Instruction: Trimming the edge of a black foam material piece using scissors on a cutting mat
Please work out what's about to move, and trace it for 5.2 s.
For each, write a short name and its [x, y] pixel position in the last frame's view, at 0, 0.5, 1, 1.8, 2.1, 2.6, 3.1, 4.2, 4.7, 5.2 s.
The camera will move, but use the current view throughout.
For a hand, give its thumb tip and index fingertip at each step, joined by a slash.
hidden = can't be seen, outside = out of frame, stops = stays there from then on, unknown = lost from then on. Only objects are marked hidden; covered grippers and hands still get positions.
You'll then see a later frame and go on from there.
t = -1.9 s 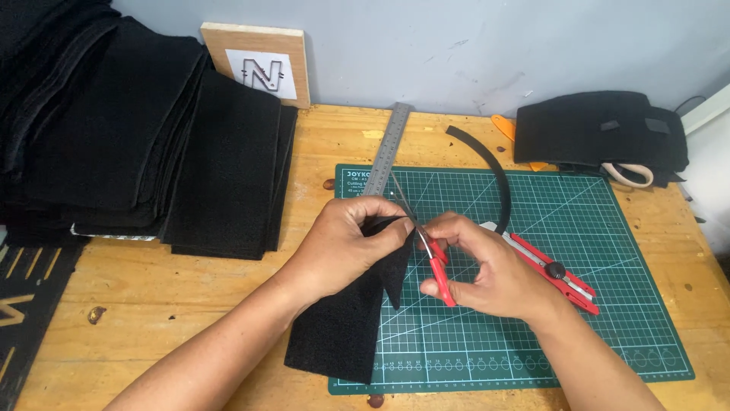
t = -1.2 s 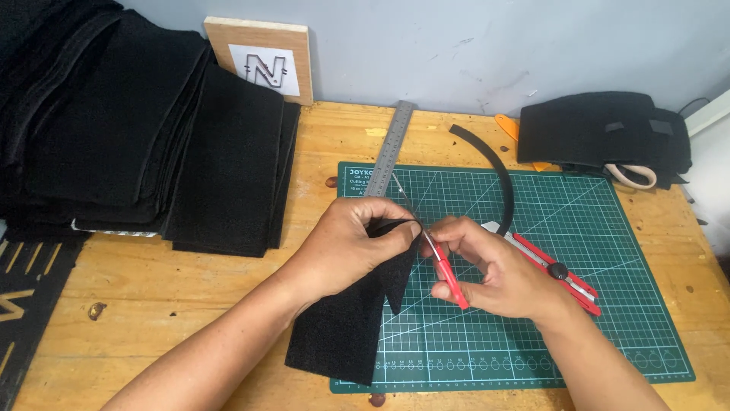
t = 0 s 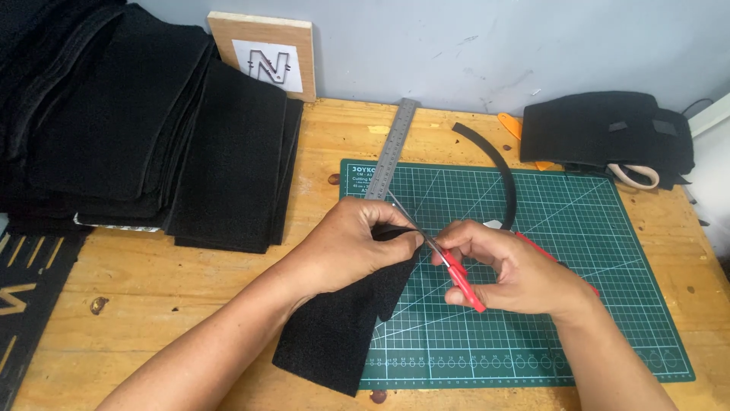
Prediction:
black foam strip: [343, 306] [349, 298] [373, 286] [399, 265] [400, 266] [392, 279] [385, 285] [376, 286] [372, 295] [369, 298]
red-handled scissors: [437, 250] [469, 216] [494, 204] [482, 201] [479, 198] [470, 211] [453, 227] [452, 229] [449, 239] [448, 242]
left hand: [418, 240]/[420, 236] [413, 218]/[421, 211] [411, 202]/[415, 193] [386, 177]/[390, 159] [384, 175]/[390, 153] [417, 199]/[414, 172] [423, 217]/[416, 194] [413, 214]/[417, 205] [420, 225]/[424, 215] [422, 229]/[426, 218]
right hand: [442, 300]/[435, 252] [458, 257]/[450, 219] [485, 245]/[476, 202] [472, 243]/[465, 200] [471, 239]/[465, 195] [467, 258]/[453, 211] [453, 278]/[436, 225] [454, 276]/[439, 231] [457, 290]/[440, 244] [457, 291]/[438, 245]

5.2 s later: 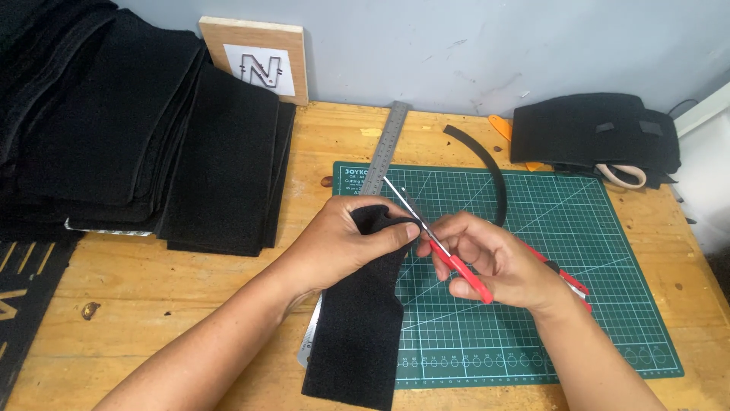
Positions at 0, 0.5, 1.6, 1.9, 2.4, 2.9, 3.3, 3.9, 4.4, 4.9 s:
black foam strip: [360, 299] [361, 300] [353, 302] [352, 301] [351, 302] [349, 304] stops
left hand: [412, 230]/[416, 219] [413, 233]/[415, 225] [414, 236]/[417, 229] [413, 236]/[416, 231] [411, 236]/[414, 233] [411, 237]/[412, 233] [417, 240]/[419, 233] [414, 239]/[415, 234] stops
right hand: [447, 291]/[428, 246] [448, 294]/[429, 249] [443, 296]/[429, 251] [456, 304]/[433, 257] [451, 303]/[432, 258] [446, 297]/[431, 256] [459, 307]/[437, 263] [452, 306]/[433, 261] [452, 306]/[432, 261] [448, 300]/[433, 261]

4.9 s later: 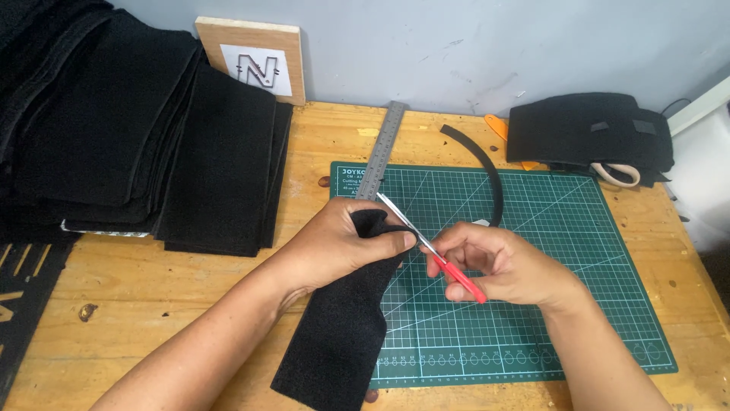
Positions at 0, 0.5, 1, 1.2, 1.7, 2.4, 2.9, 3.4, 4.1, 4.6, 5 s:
black foam strip: [342, 305] [355, 298] [366, 287] [367, 287] stops
red-handled scissors: [433, 250] [446, 235] [441, 231] [440, 231] [432, 234] [428, 231] stops
left hand: [407, 239]/[409, 235] [407, 225]/[407, 218] [406, 210]/[403, 205] [407, 208]/[403, 204] [409, 209]/[405, 207] stops
right hand: [444, 298]/[430, 260] [451, 284]/[435, 240] [441, 280]/[427, 232] [437, 279]/[421, 229] [432, 283]/[420, 238] [426, 280]/[419, 236] [424, 279]/[417, 235] [421, 278]/[417, 237] stops

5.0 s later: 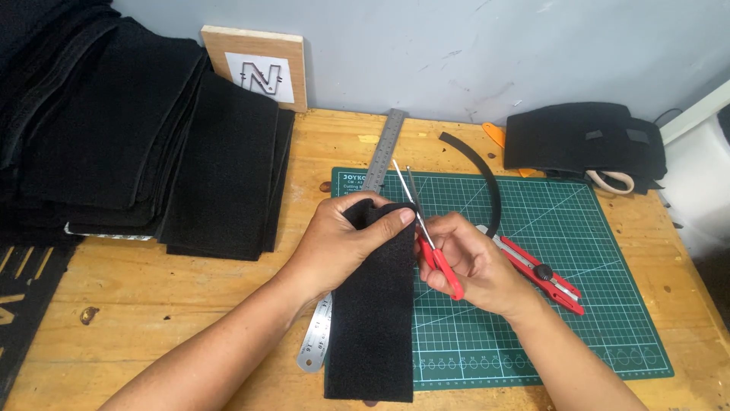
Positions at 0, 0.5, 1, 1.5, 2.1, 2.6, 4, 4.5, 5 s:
black foam strip: [372, 295] [372, 294] [374, 294] [381, 294] [386, 268] [394, 253] [399, 270] [414, 269] [372, 291]
red-handled scissors: [427, 234] [426, 232] [453, 225] [475, 205] [467, 205] [481, 191] [582, 171] [442, 225] [452, 218]
left hand: [410, 214]/[404, 216] [411, 214]/[405, 216] [411, 216]/[407, 213] [409, 216]/[404, 195] [387, 191]/[394, 187] [380, 194]/[389, 190] [383, 210]/[390, 205] [390, 202]/[385, 188] [394, 200]/[395, 178]
right hand: [427, 283]/[420, 246] [426, 279]/[424, 243] [444, 273]/[436, 219] [458, 241]/[450, 192] [456, 243]/[446, 199] [471, 225]/[461, 184] [604, 192]/[546, 156] [442, 266]/[427, 227] [445, 260]/[430, 214]

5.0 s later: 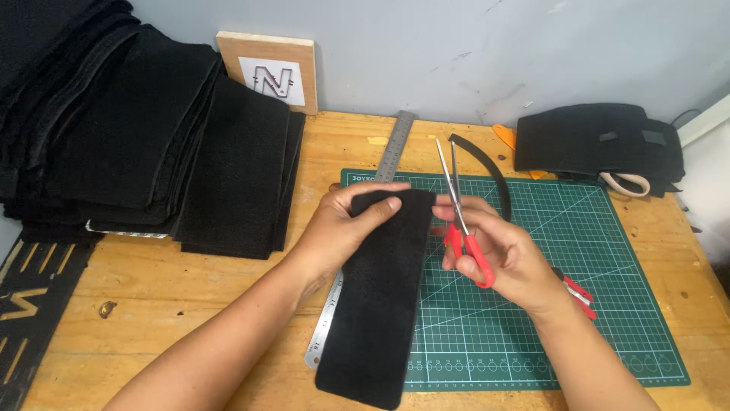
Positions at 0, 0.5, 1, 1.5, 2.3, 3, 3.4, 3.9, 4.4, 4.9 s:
red-handled scissors: [461, 220] [450, 221] [445, 228] [447, 229] [435, 238] stops
left hand: [402, 202]/[404, 179] [416, 214]/[416, 196] [411, 215]/[406, 201] [411, 210]/[400, 199] [410, 212]/[399, 202] stops
right hand: [453, 262]/[438, 216] [445, 261]/[436, 216] [441, 271]/[430, 223] [438, 267]/[432, 225] [431, 282]/[426, 240] stops

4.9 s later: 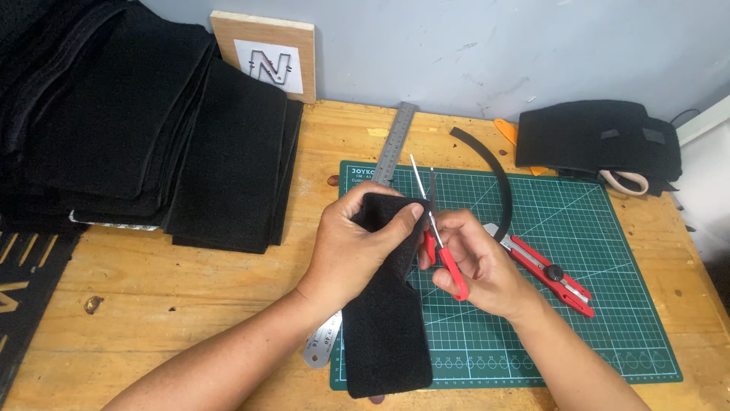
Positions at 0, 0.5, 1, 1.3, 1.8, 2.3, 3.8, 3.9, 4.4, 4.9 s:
black foam strip: [382, 293] [383, 294] [382, 293] [383, 294] [383, 295] [382, 295] [365, 300] [366, 300] [362, 302] [359, 303]
left hand: [414, 209]/[405, 201] [414, 209]/[404, 201] [413, 208]/[404, 202] [414, 209]/[406, 201] [415, 209]/[406, 202] [416, 210]/[407, 202] [420, 216]/[410, 207] [421, 217]/[411, 209] [423, 222]/[415, 213] [423, 225]/[416, 215]
right hand: [432, 279]/[427, 238] [430, 278]/[427, 239] [430, 278]/[426, 238] [431, 278]/[428, 237] [429, 279]/[428, 237] [429, 280]/[428, 239] [440, 282]/[433, 245] [442, 281]/[434, 244] [445, 287]/[436, 248] [448, 289]/[440, 249]

